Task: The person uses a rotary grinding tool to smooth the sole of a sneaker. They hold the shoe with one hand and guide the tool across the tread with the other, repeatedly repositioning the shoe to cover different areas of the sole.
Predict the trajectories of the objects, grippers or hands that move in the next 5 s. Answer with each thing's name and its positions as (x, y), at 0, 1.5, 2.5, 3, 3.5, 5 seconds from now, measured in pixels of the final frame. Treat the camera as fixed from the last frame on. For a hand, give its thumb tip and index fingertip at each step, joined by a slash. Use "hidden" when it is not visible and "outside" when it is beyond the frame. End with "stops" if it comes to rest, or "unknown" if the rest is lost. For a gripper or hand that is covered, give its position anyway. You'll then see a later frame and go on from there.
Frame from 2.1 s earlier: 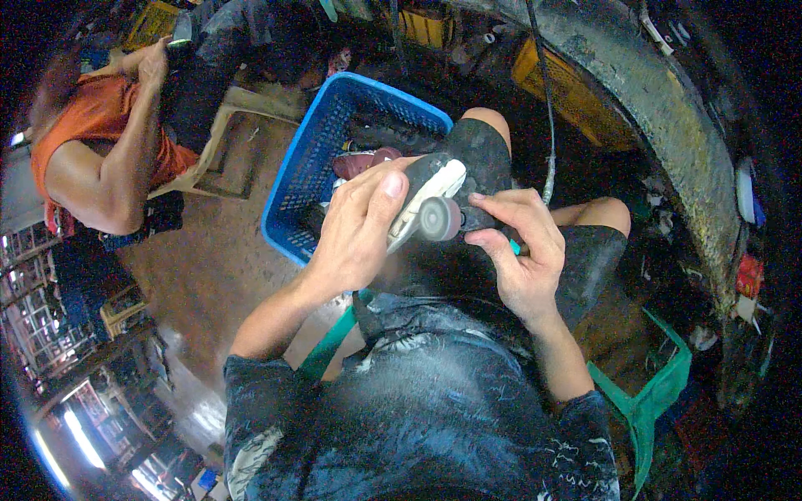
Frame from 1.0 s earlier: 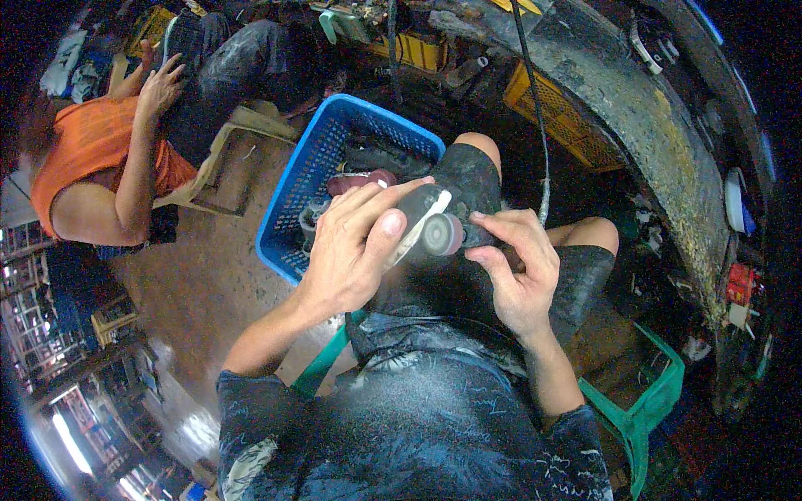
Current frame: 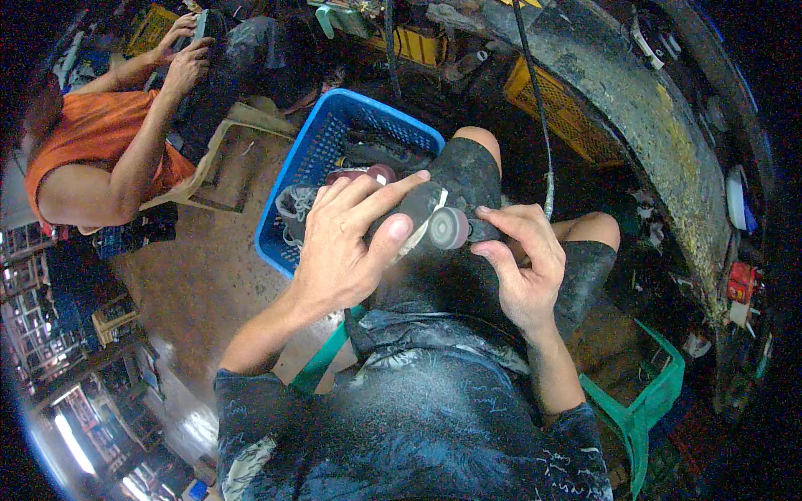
rotary grinding tool: (476, 230) (473, 234) (472, 228) (472, 227) (463, 234) (452, 237)
left hand: (414, 224)/(419, 176) (415, 224)/(420, 175) (403, 209)/(423, 182) (400, 204)/(424, 186) (394, 195)/(418, 194) (390, 183)/(418, 194)
right hand: (471, 247)/(482, 217) (471, 248)/(482, 217) (466, 247)/(477, 214) (466, 244)/(477, 213) (458, 249)/(467, 215) (453, 250)/(461, 218)

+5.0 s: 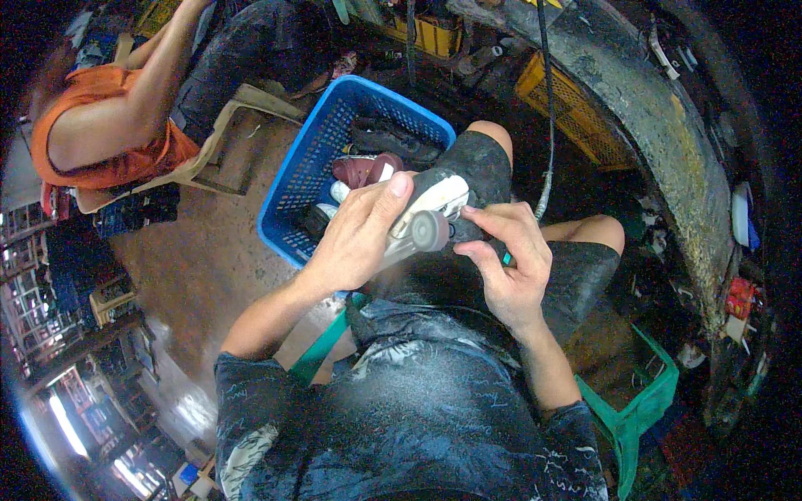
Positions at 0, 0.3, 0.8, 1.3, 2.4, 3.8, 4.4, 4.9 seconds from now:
black sneaker with white sole: (414, 215) (406, 217) (409, 216) (342, 169) (279, 135) (309, 176) (256, 117) (501, 137)
rotary grinding tool: (460, 232) (489, 209) (472, 204) (457, 157) (470, 106) hidden hidden hidden
left hand: (400, 174)/(427, 186) (389, 168)/(418, 175) (389, 163)/(422, 172) (297, 100)/(346, 111) (201, 121)/(250, 92) (244, 146)/(289, 118) (184, 110)/(249, 59) (372, 39)/(464, 19)
right hand: (460, 245)/(469, 213) (482, 225)/(493, 198) (467, 221)/(477, 192) (457, 170)/(461, 153) (460, 126)/(467, 120) unknown

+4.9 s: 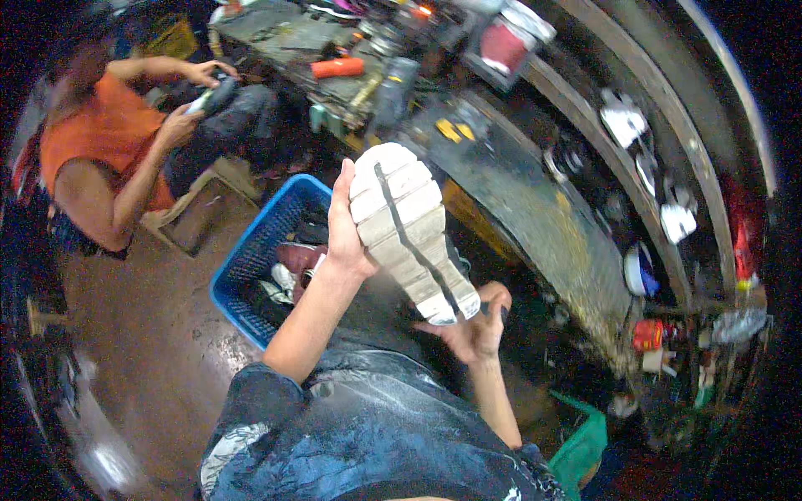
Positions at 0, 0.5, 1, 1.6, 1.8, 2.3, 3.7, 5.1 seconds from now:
black sneaker with white sole: (411, 235) (463, 261) (434, 266) (427, 267) (433, 264) (439, 273) (426, 238) (430, 241)
left hand: (340, 162)/(399, 155) (445, 252)/(431, 186) (385, 204)/(382, 201) (361, 205)/(370, 207) (384, 217)/(383, 191) (381, 212)/(382, 206) (373, 192)/(434, 208) (387, 200)/(427, 210)
right hand: (505, 294)/(450, 273) (521, 310)/(495, 285) (506, 298)/(470, 286) (501, 296)/(465, 291) (506, 298)/(470, 291) (509, 298)/(479, 289) (417, 349)/(454, 303) (413, 345)/(426, 306)

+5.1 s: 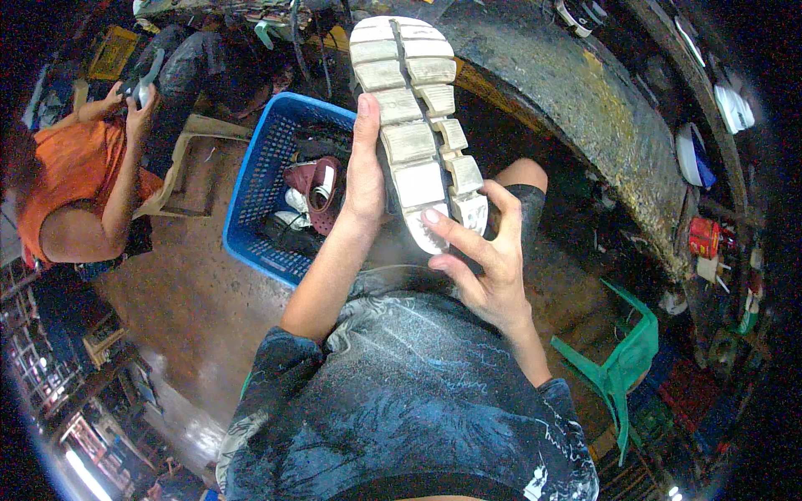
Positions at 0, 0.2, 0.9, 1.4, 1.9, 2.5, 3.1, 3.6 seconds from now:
black sneaker with white sole: (419, 133) (419, 130) (489, 96) (522, 125) (527, 29) (543, 48) stops
left hand: (350, 97)/(417, 93) (354, 96)/(422, 93) (441, 109)/(416, 39) (473, 108)/(426, 2) (412, 154)/(403, 118) (414, 187)/(407, 136) (413, 181)/(409, 136) (415, 185)/(417, 144)
right hand: (426, 265)/(430, 217) (432, 259)/(435, 220) (544, 175)/(520, 143) (547, 207)/(574, 165) (552, 86)/(575, 67) (491, 241)/(485, 209) (503, 233)/(493, 207) (504, 240)/(494, 212)

